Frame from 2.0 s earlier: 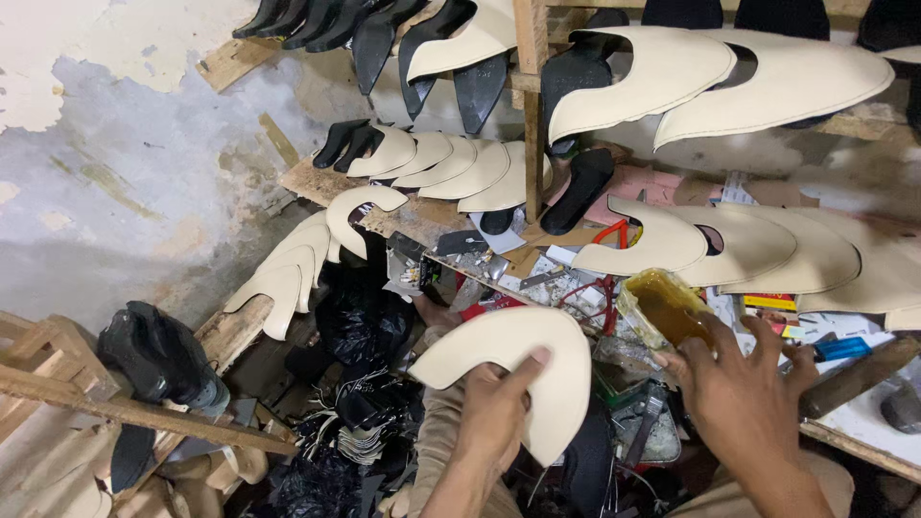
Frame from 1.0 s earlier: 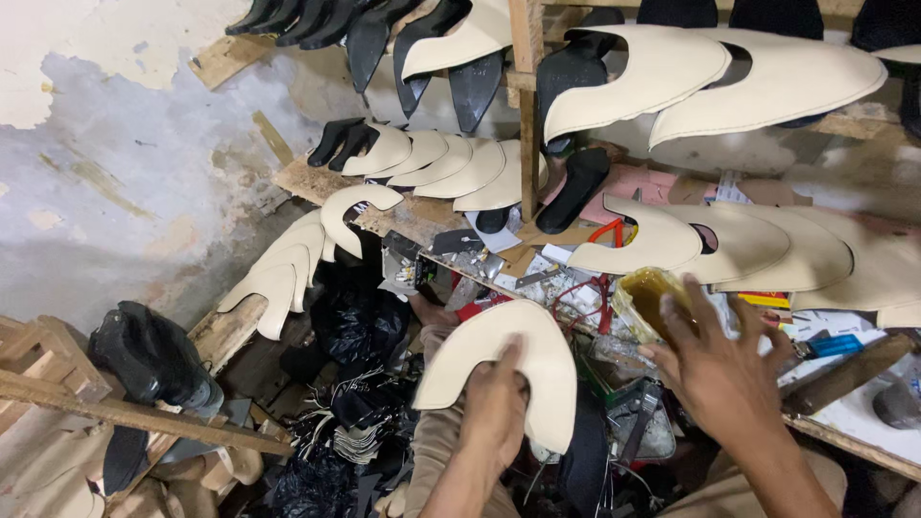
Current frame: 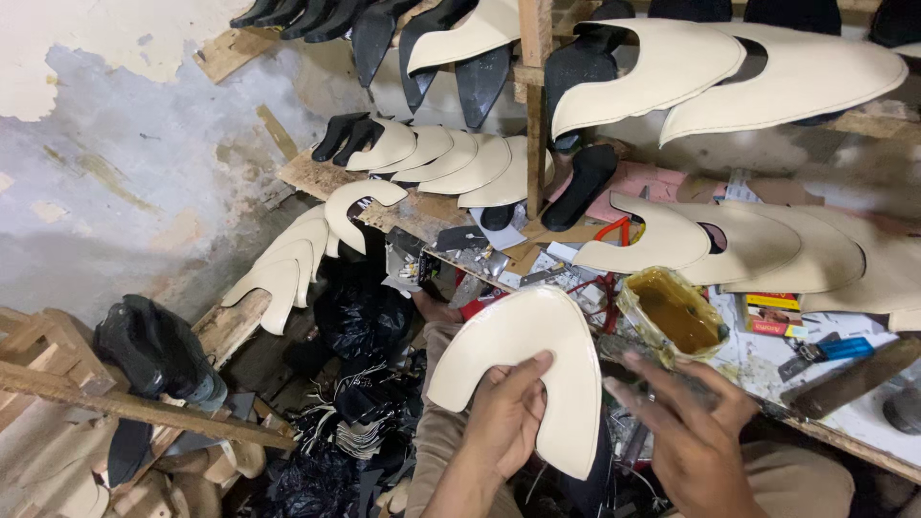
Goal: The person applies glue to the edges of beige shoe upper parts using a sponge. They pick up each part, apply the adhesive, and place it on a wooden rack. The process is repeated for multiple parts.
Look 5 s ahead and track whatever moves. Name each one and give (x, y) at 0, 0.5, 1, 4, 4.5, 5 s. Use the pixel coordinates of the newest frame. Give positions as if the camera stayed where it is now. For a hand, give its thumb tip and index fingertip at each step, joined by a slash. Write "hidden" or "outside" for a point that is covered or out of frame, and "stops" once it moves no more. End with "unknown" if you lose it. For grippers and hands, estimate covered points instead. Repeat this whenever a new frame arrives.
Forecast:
beige shoe upper: (535, 328) (540, 323) (507, 308) (369, 140) (357, 140) (357, 140)
left hand: (546, 360)/(557, 349) (573, 371)/(583, 374) (537, 346)/(544, 335) (344, 128)/(343, 113) (562, 430)/(559, 385) (530, 417)/(544, 389)
right hand: (655, 411)/(619, 370) (664, 406)/(620, 350) (652, 408)/(622, 369) unknown

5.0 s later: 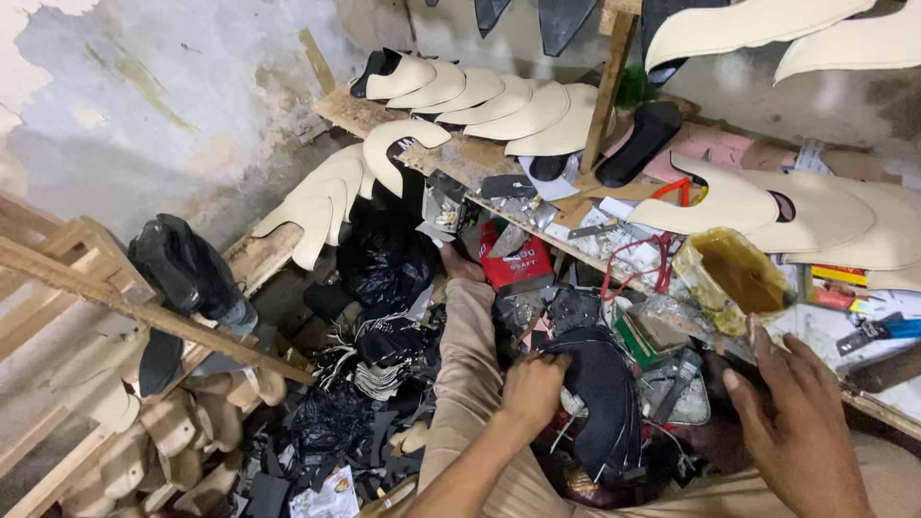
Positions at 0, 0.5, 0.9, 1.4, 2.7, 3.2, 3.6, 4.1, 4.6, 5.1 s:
beige shoe upper: (599, 381) (593, 370) (598, 364) (586, 341) (640, 380) (614, 362) (609, 336) (604, 374) (627, 391) (636, 402)
left hand: (551, 381)/(567, 355) (590, 417)/(621, 384) (580, 398)/(605, 383) (568, 319)/(557, 306) (632, 348)/(636, 317) (591, 315)/(595, 300) (590, 318)/(578, 304) (594, 355)/(595, 358) (630, 390)/(622, 406) (624, 387)/(625, 396)
right hand: (732, 382)/(759, 327) (717, 293)/(733, 272) (728, 265)/(739, 251) (737, 312)/(763, 299) (693, 367)/(686, 309) (716, 381)/(677, 343) (666, 374)/(694, 310) (725, 306)/(747, 282) (694, 364)/(651, 333) (685, 394)/(643, 355)

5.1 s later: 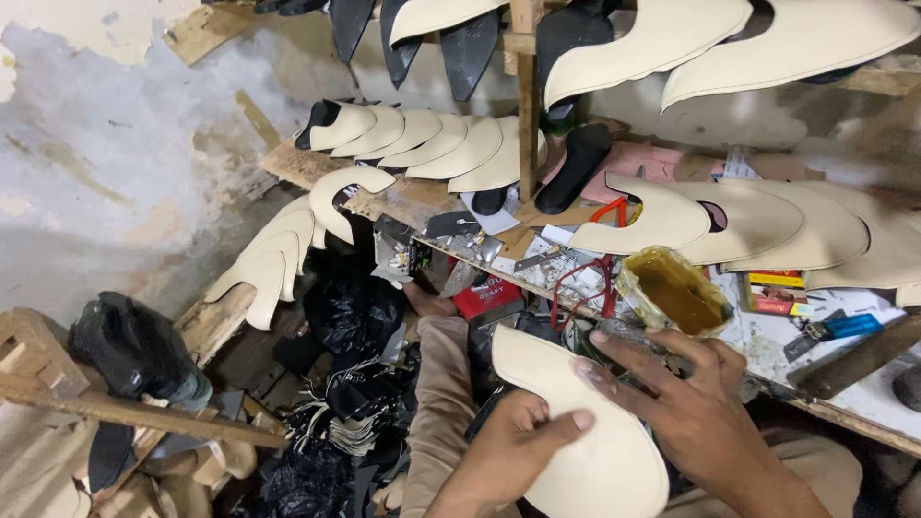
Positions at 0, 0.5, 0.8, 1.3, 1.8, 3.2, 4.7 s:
beige shoe upper: (597, 432) (546, 376) (550, 370) (540, 371) (525, 353) (530, 339) (529, 313)
left hand: (582, 418)/(587, 426) (561, 393)/(552, 388) (558, 401)/(566, 387) (541, 391)/(553, 371) (510, 355)/(526, 356) (541, 368)/(538, 351) (570, 370)/(576, 358)
right hand: (647, 415)/(597, 381) (645, 380)/(649, 320) (653, 366)/(648, 340) (668, 398)/(605, 371) (662, 352)/(661, 309) (652, 327)/(669, 294) (652, 400)/(594, 344)

